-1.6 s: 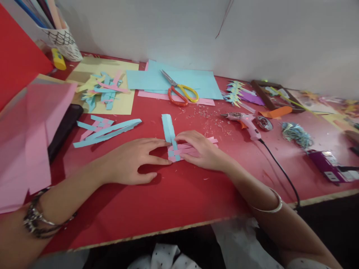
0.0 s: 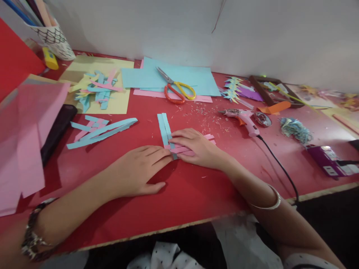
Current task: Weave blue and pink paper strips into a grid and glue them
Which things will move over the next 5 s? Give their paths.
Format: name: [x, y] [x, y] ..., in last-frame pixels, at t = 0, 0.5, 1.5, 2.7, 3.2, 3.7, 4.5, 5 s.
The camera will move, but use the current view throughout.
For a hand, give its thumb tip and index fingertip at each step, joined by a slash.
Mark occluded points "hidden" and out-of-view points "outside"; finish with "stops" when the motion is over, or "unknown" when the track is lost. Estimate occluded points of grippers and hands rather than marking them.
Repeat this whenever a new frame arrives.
left hand: [165, 181]/[173, 160] [168, 181]/[175, 161] [166, 175]/[175, 161] [164, 175]/[174, 162] [164, 175]/[174, 163] [166, 168]/[175, 152] [169, 143]/[174, 145] [178, 159]/[175, 152]
right hand: [177, 155]/[168, 145] [190, 150]/[185, 147] [189, 148]/[186, 148] [183, 152]/[183, 150] [187, 150]/[185, 148] [192, 142]/[186, 142] [188, 144]/[182, 142] [188, 144]/[182, 140]

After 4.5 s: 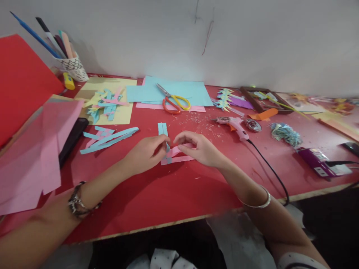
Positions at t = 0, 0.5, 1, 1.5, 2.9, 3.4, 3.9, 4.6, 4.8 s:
left hand: [165, 147]/[169, 149] [174, 161]/[171, 155] [169, 147]/[165, 157] [167, 142]/[169, 159] [166, 140]/[167, 157] [165, 139]/[167, 158] [164, 139]/[166, 157] stops
right hand: [180, 147]/[175, 146] [181, 147]/[176, 144] [182, 141]/[179, 138] [180, 163]/[177, 148] [185, 146]/[184, 149] [184, 148]/[181, 149] [182, 151]/[181, 150] stops

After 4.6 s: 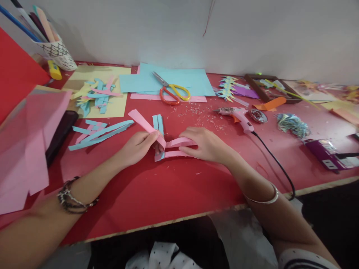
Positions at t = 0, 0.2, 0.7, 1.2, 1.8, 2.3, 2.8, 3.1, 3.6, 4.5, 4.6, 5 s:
right hand: [180, 148]/[180, 145] [180, 147]/[180, 144] [183, 144]/[182, 144] [185, 138]/[185, 144] [181, 137]/[175, 133] [184, 144]/[172, 135] [178, 148]/[164, 133] [176, 149]/[163, 137] [175, 148]/[163, 140] [185, 151]/[180, 148] stops

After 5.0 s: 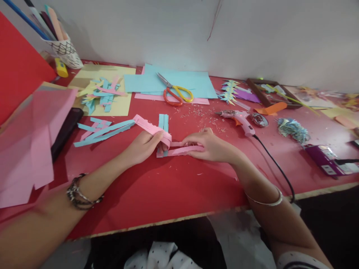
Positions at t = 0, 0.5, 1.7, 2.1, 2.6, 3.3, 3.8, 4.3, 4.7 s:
left hand: [164, 132]/[167, 147] [165, 132]/[166, 148] [164, 133]/[167, 148] [166, 132]/[169, 145] [167, 132]/[169, 146] [167, 132]/[168, 147] [170, 132]/[166, 147] [172, 137]/[166, 149] [171, 141]/[168, 151]
right hand: [189, 152]/[182, 150] [192, 141]/[186, 137] [185, 143]/[176, 131] [186, 141]/[179, 133] [187, 141]/[180, 135] [218, 121]/[198, 122] [180, 146]/[175, 134] [175, 147]/[168, 135] [177, 142]/[175, 143]

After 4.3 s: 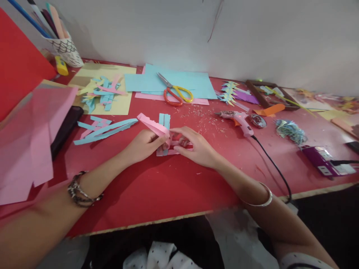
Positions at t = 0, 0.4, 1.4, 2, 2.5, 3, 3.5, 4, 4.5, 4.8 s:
left hand: [172, 136]/[166, 148] [171, 140]/[168, 150] [170, 140]/[165, 150] [173, 145]/[169, 149] [174, 145]/[166, 153] [173, 146]/[165, 152] stops
right hand: [175, 147]/[168, 134] [177, 142]/[174, 142] [173, 145]/[175, 133] [180, 137]/[179, 125] [201, 120]/[183, 135] [199, 144]/[192, 143] [186, 136]/[183, 138] [197, 141]/[192, 140] [198, 146]/[194, 146] [193, 148]/[188, 142]

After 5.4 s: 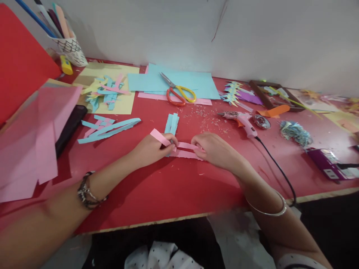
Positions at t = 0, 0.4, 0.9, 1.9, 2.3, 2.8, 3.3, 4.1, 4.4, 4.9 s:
left hand: [173, 146]/[175, 149] [175, 145]/[176, 143] [178, 144]/[173, 146] [173, 139]/[173, 145] [173, 138]/[172, 147] [172, 140]/[173, 144] stops
right hand: [198, 148]/[194, 151] [194, 137]/[193, 139] [181, 140]/[177, 131] [194, 153]/[194, 160] [192, 156]/[188, 151] [200, 150]/[196, 152] [196, 150]/[185, 145] [184, 152]/[180, 155] [184, 153]/[178, 156] [179, 155]/[177, 155]

